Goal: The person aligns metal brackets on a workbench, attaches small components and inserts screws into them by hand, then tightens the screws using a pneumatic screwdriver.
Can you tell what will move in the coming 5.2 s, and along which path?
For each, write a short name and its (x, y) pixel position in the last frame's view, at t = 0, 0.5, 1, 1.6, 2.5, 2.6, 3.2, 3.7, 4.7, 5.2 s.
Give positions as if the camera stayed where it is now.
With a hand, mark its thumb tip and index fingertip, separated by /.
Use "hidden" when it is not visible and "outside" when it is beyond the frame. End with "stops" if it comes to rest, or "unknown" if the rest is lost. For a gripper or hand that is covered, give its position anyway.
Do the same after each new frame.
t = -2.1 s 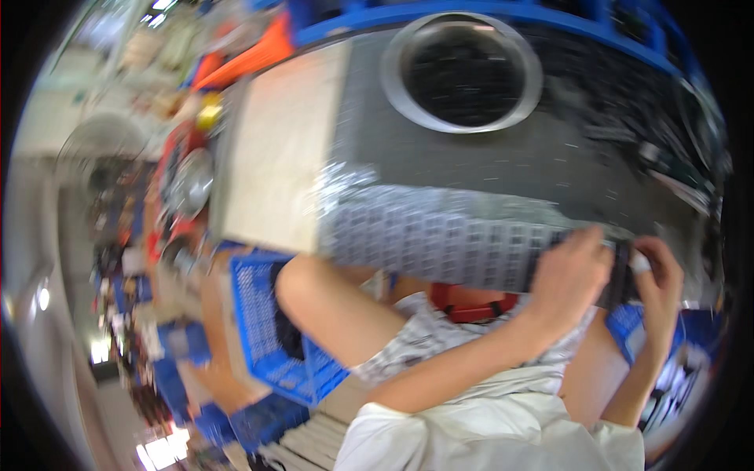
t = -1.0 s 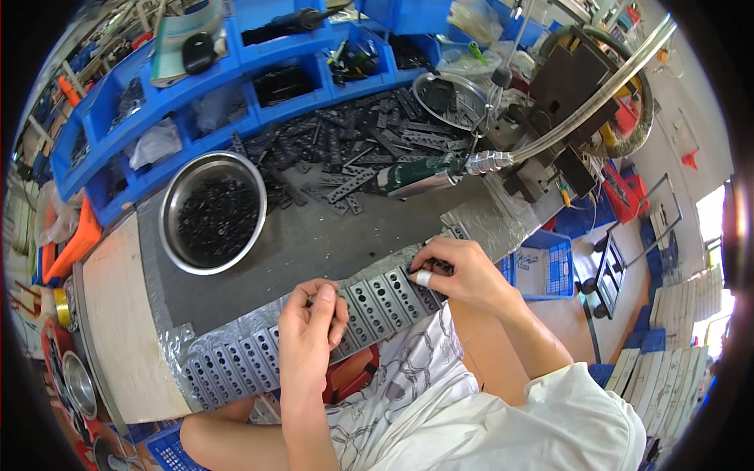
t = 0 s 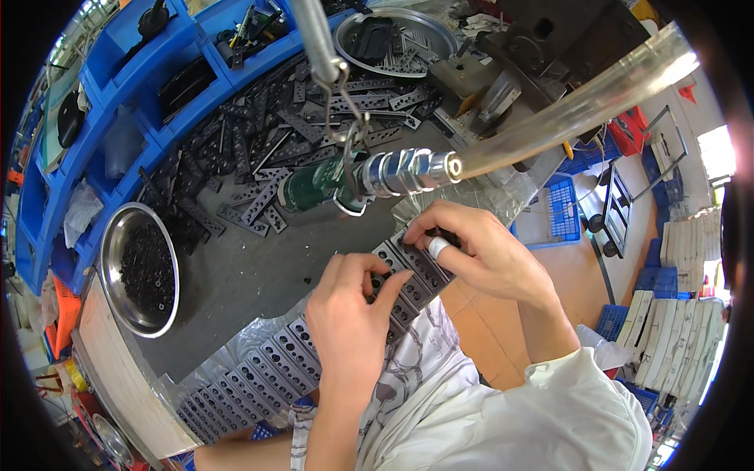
handful of small black nuts: (375, 284) (369, 278) (365, 275) (273, 367) (189, 444) (193, 444) (206, 441) (210, 439) (219, 433) hidden
left hand: (397, 277)/(373, 273) (390, 266)/(373, 261) (380, 263)/(370, 261) (121, 359)/(120, 345) (190, 433)/(193, 427) (195, 432)/(196, 427) (215, 429)/(208, 427) (192, 432)/(191, 421) (230, 426)/(218, 414) (219, 430)/(223, 424)
right hand: (426, 247)/(412, 233) (409, 251)/(410, 239) (434, 231)/(428, 222) (455, 186)/(444, 190) (224, 428)/(230, 419) (213, 430)/(215, 421) (214, 425)/(209, 417) (220, 415)/(207, 411) (254, 413)/(242, 407) (482, 266)/(480, 263)

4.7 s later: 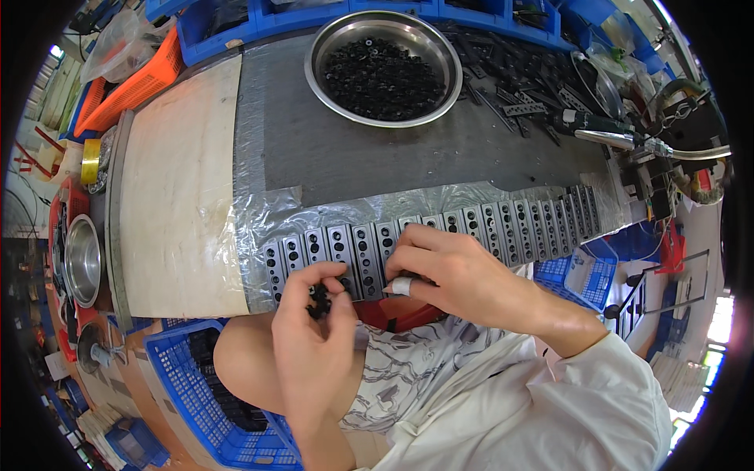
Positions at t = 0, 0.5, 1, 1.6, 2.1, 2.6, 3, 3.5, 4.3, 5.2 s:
handful of small black nuts: (319, 301) hidden hidden (389, 288) (367, 292) (368, 316) (405, 296) (457, 275) (442, 285) (487, 268)
left hand: (346, 295)/(343, 273) (329, 295)/(335, 291) (324, 300)/(325, 295) (408, 285)/(399, 279) (392, 288)/(381, 278) (404, 291)/(403, 288) (433, 281)/(424, 277) (465, 271)/(461, 254) (468, 262)/(466, 261) (502, 262)/(497, 253)
right hand: (408, 285)/(400, 271) (610, 243)/(602, 246) (645, 204)/(658, 186) (623, 243)/(614, 232) (492, 296)/(482, 286) (449, 278)/(439, 267) (470, 272)/(460, 259) (516, 258)/(508, 243) (503, 269)/(498, 253) (538, 262)/(530, 256)

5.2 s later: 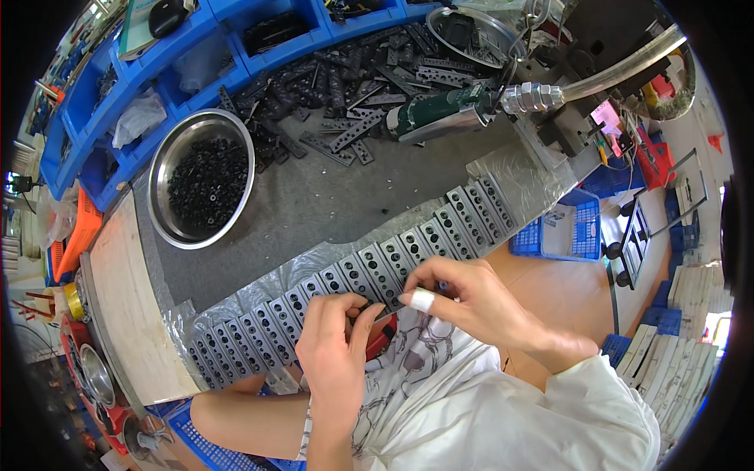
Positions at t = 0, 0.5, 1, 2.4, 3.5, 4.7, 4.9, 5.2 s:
handful of small black nuts: (352, 323) (360, 312) (369, 300) (385, 298) (390, 308) (427, 319) hidden hidden
left hand: (373, 310)/(360, 304) (382, 308)/(373, 298) (388, 297)/(387, 282) (402, 292)/(393, 285) (413, 299)/(398, 291) (463, 304)/(455, 298) (490, 307)/(484, 294) (458, 263)/(451, 260)
right hand: (412, 301)/(410, 291) (411, 273)/(407, 260) (448, 264)/(437, 250) (491, 253)/(475, 237) (474, 252)/(466, 241) (497, 275)/(485, 256) (495, 293)/(469, 290) (527, 261)/(508, 260)

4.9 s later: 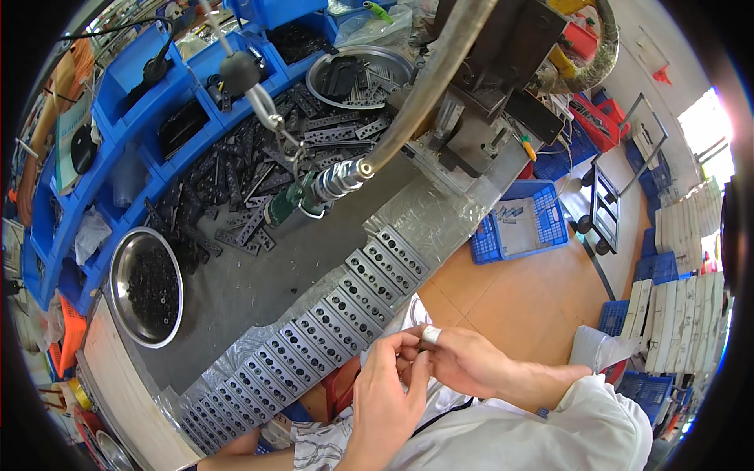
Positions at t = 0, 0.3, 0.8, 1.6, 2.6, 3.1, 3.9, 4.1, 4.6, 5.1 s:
green pneumatic screwdriver: (299, 198) (299, 198) (299, 198) (299, 198) (291, 212) (471, 121) (430, 193) (433, 200) (425, 219) (404, 243)
left hand: (417, 354)/(408, 343) (369, 324)/(366, 320) (385, 291)/(370, 294) (146, 299)/(148, 298) (397, 287)/(386, 282) (410, 308)/(374, 246) (419, 328)/(424, 280) (420, 328)/(424, 280) (410, 334)/(415, 297) (402, 338)/(407, 306)
right hand: (422, 338)/(398, 339) (447, 301)/(431, 302) (414, 271)/(413, 258) (436, 251)/(430, 239) (287, 254)/(252, 196) (406, 151)/(404, 122) (399, 233)/(397, 207) (388, 237)/(396, 221) (375, 268)/(379, 246) (348, 282)/(367, 266)

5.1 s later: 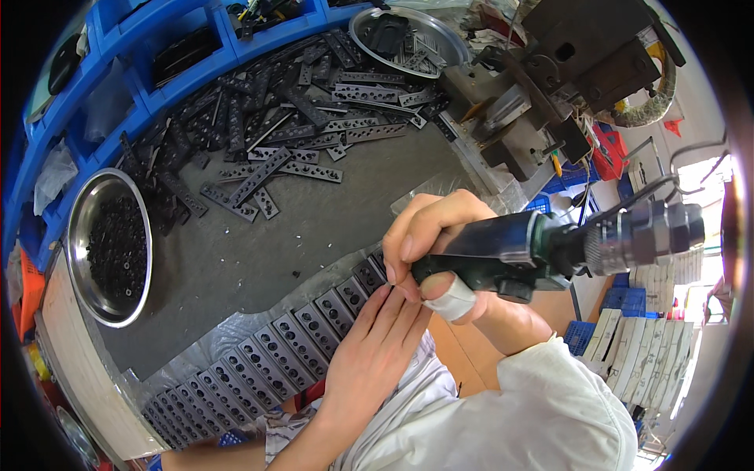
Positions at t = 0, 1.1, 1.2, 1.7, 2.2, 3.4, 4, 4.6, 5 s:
green pneumatic screwdriver: (507, 253) (470, 250) (469, 260) (472, 271) (447, 267) (467, 270) (445, 258) (425, 285) (407, 299)
left hand: (408, 339)/(419, 305) (392, 354)/(407, 319) (392, 355)/(407, 320) (392, 355)/(406, 318) (391, 352)/(404, 314) (393, 350)/(404, 317) (375, 372)/(388, 329) (359, 374)/(375, 336) (356, 382)/(365, 348)
right hand: (399, 283)/(422, 265) (363, 303)/(366, 279) (364, 309)/(371, 279) (361, 327)/(372, 282) (475, 358)/(378, 258) (472, 299)/(375, 289) (334, 326)/(339, 292) (310, 335)/(317, 313) (282, 360)/(281, 342)

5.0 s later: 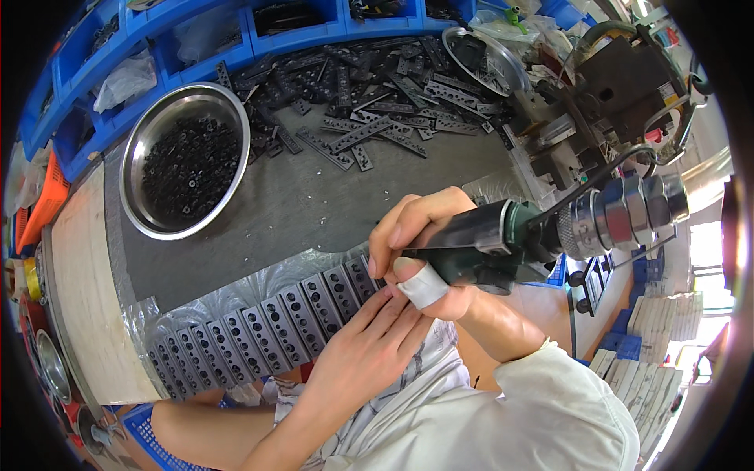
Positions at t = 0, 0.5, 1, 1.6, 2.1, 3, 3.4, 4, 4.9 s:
green pneumatic screwdriver: (489, 245) (465, 251) (430, 265) (377, 287) (337, 294) (342, 286) (312, 303) (344, 290) (253, 330)
left hand: (403, 343)/(419, 308) (370, 346)/(395, 314) (365, 355)/(392, 324) (329, 362)/(350, 330) (314, 372)/(336, 343) (302, 368)/(327, 339) (300, 368)/(327, 340) (302, 370)/(323, 336) (284, 385)/(304, 352)
right hand: (387, 275)/(389, 258) (358, 282)/(362, 265) (320, 294)/(327, 269) (282, 320)/(290, 274) (255, 331)/(248, 302) (264, 308)/(264, 293) (235, 326)/(239, 293) (265, 309)/(271, 293) (198, 356)/(197, 316)

